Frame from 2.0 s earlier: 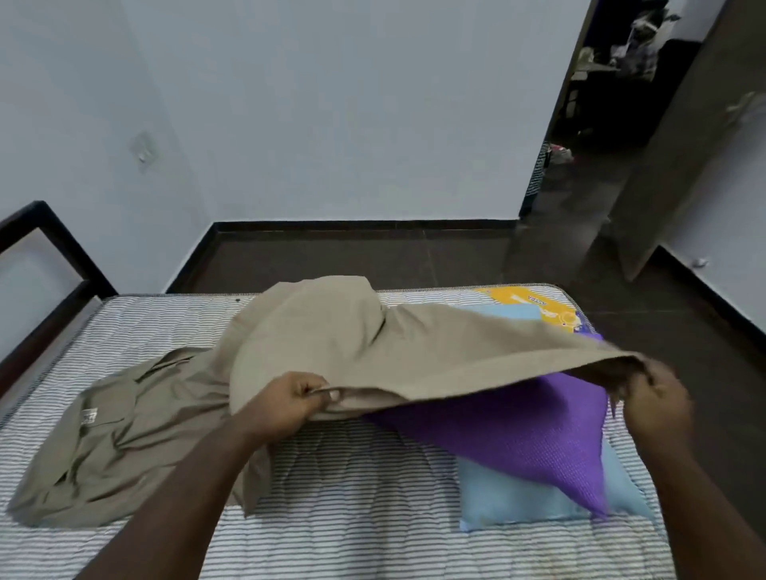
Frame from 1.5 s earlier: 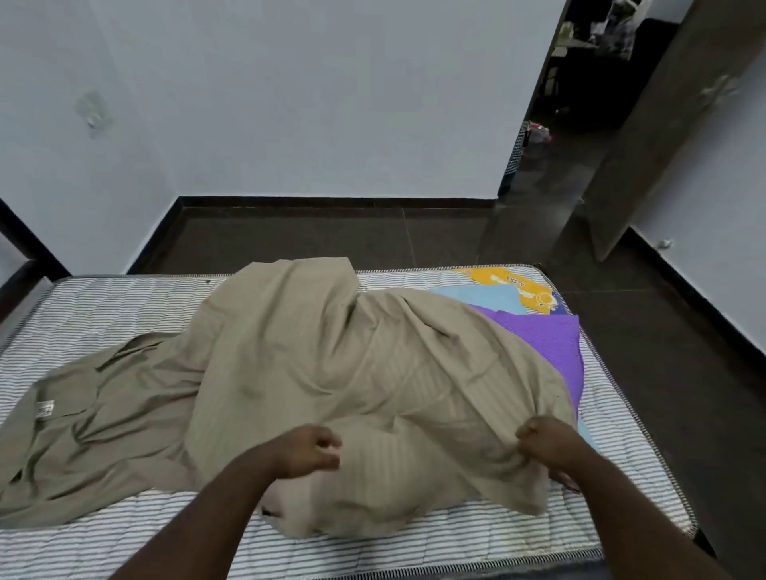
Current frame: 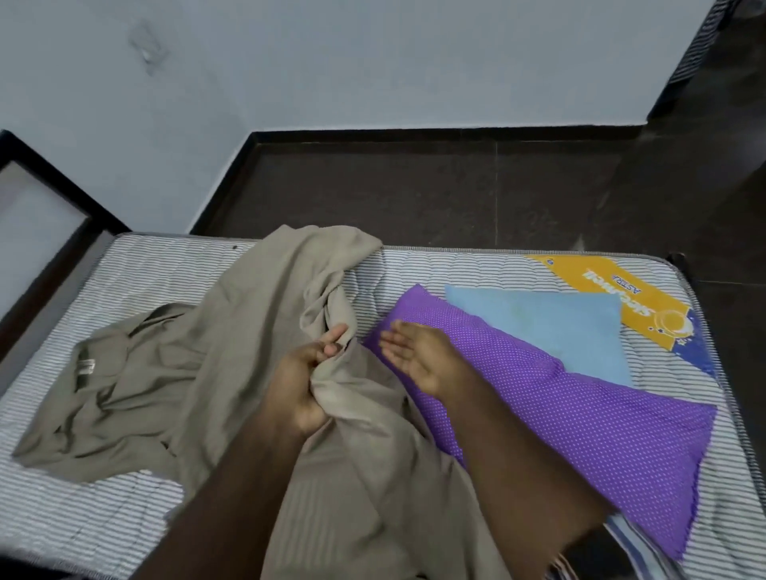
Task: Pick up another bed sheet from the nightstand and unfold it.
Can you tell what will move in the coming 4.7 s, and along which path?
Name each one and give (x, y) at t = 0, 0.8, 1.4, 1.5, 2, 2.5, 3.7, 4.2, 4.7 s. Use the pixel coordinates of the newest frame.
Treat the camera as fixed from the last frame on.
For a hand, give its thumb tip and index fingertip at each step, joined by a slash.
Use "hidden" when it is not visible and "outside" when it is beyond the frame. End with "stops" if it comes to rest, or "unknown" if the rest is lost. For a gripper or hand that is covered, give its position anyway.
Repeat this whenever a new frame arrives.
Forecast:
khaki bed sheet: (263, 359) (233, 353) (276, 380) (218, 333) (256, 385) (259, 387) (317, 383) (317, 446) (359, 412)
left hand: (337, 358)/(348, 327) (305, 396)/(330, 361) (291, 269)/(317, 296) (324, 267)/(346, 308) (355, 375)/(384, 373) (374, 362)/(395, 332) (457, 435)/(413, 419) outside (372, 573)/(389, 543)
right hand: (392, 329)/(387, 333) (368, 269)/(367, 270) (358, 217)/(361, 148) (342, 363)/(311, 302) (404, 341)/(396, 364) (390, 311)/(385, 340) (466, 413)/(466, 404) (484, 438)/(464, 442) outside

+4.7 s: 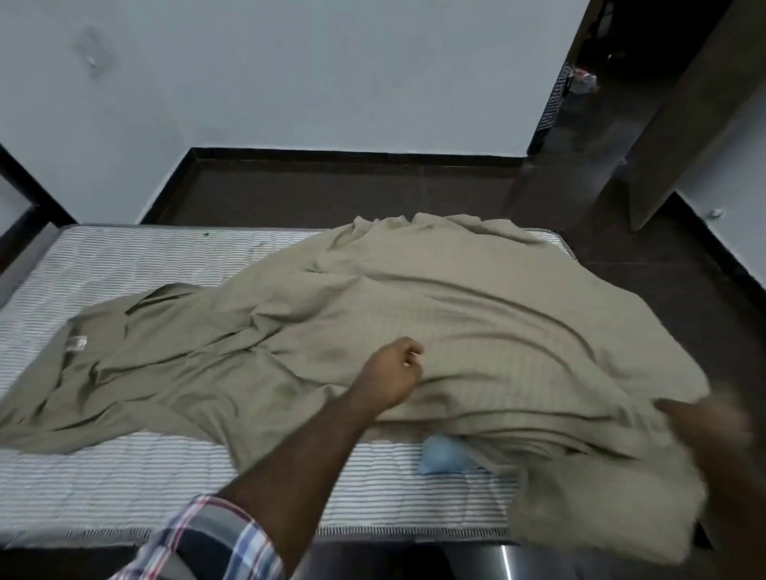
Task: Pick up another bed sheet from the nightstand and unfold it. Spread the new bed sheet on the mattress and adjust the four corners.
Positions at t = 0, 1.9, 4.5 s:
khaki bed sheet: (359, 335) (198, 381) (172, 313)
left hand: (416, 367)/(422, 355) outside (39, 268)/(23, 259)
right hand: (674, 438)/(657, 407) (75, 496)/(78, 505) (134, 337)/(157, 328)

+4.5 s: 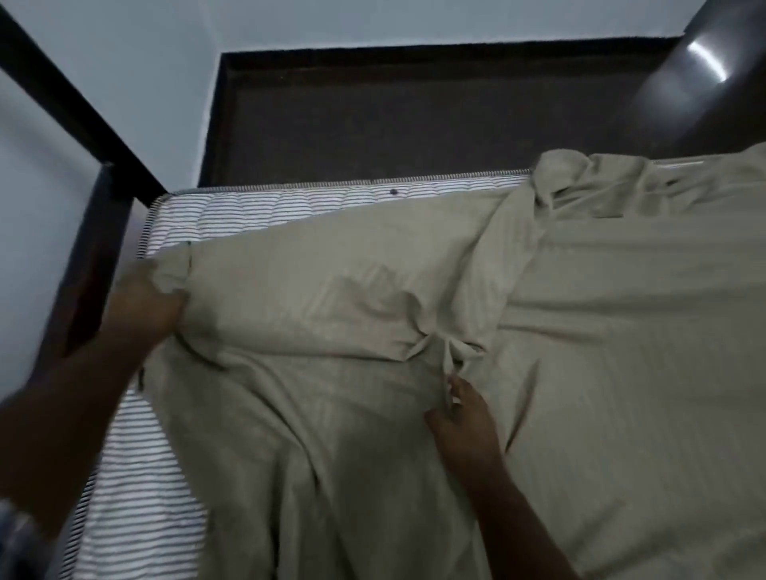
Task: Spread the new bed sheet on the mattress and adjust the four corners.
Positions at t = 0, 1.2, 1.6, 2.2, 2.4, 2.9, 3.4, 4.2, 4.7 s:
khaki bed sheet: (479, 359) (544, 331) (534, 319) (493, 324) (482, 341) (449, 433) (388, 478) outside outside
left hand: (194, 295)/(151, 277) (433, 259)/(435, 240) unknown
right hand: (427, 412)/(441, 383) (457, 360)/(461, 342) (470, 351)/(484, 334) (396, 388)/(404, 355) (376, 448)/(385, 448) outside outside outside outside

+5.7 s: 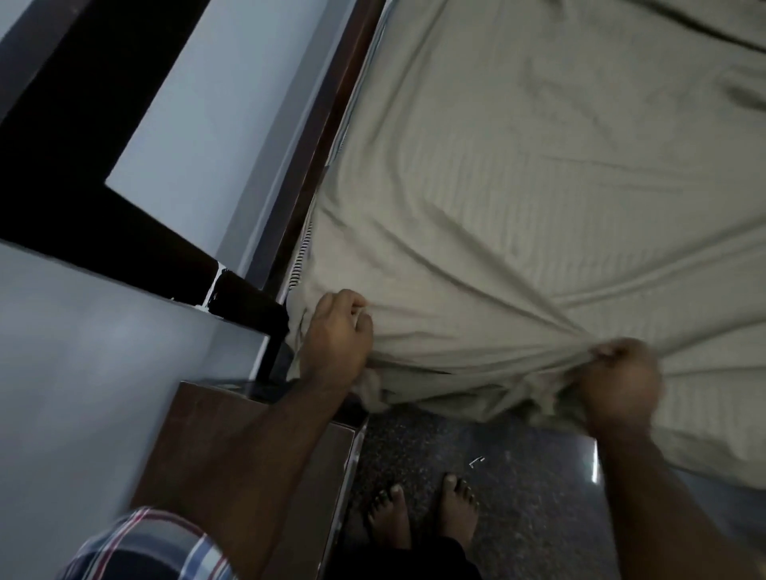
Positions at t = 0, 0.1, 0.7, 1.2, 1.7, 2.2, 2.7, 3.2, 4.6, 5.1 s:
khaki bed sheet: (551, 203) (578, 212) (586, 209) (561, 214) (595, 231) (660, 250) outside outside outside outside
left hand: (362, 318)/(359, 311) (371, 314)/(365, 299) (328, 300)/(334, 287) (343, 302)/(330, 308) (337, 331)/(344, 354) (600, 406)/(588, 416) (755, 493)/(733, 472) outside outside outside
right hand: (584, 360)/(595, 358) (678, 368)/(675, 376) (419, 363)/(433, 332) (419, 380)/(416, 362) (598, 388)/(603, 373) (743, 432)/(729, 445) outside outside outside outside

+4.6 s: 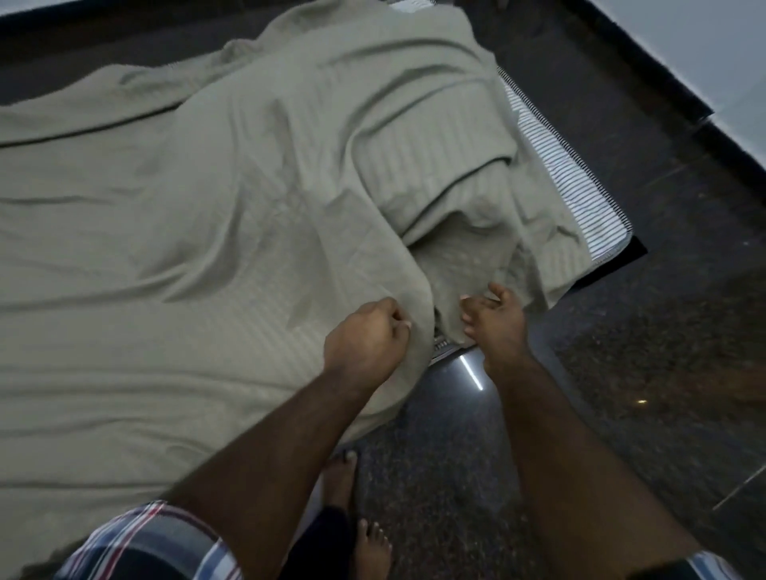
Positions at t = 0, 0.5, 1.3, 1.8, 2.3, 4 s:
khaki bed sheet: (239, 251) (283, 182) (303, 215) (291, 230) (246, 244) outside
left hand: (405, 319)/(399, 318) (436, 223)/(410, 238) (435, 322)/(416, 313) (417, 378)/(397, 342) (386, 360)/(382, 359) outside
right hand: (463, 296)/(485, 285) (505, 244)/(495, 231) (468, 295)/(479, 292) (524, 292)/(520, 295) (490, 321)/(496, 318) outside

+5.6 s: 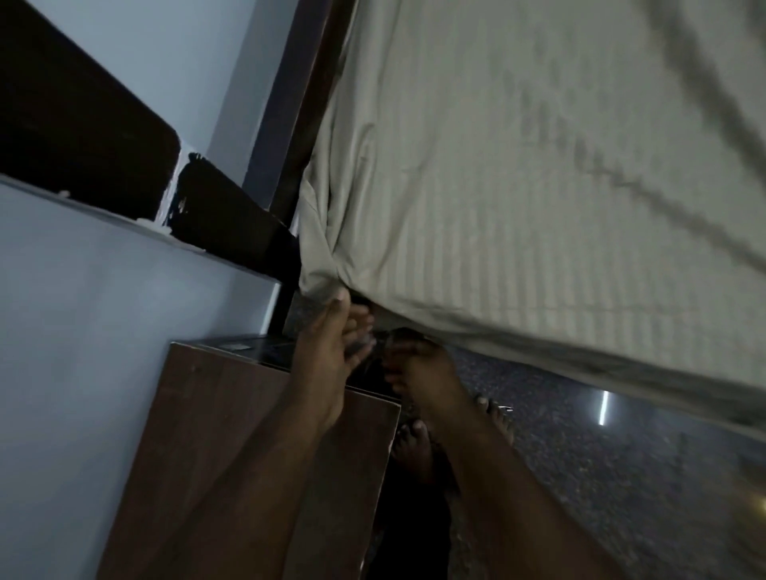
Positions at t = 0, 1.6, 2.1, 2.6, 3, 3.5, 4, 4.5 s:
khaki bed sheet: (563, 167) (557, 173) (597, 178) (632, 183) outside (682, 147) stops
left hand: (342, 292)/(364, 303) (353, 257)/(355, 251) unknown

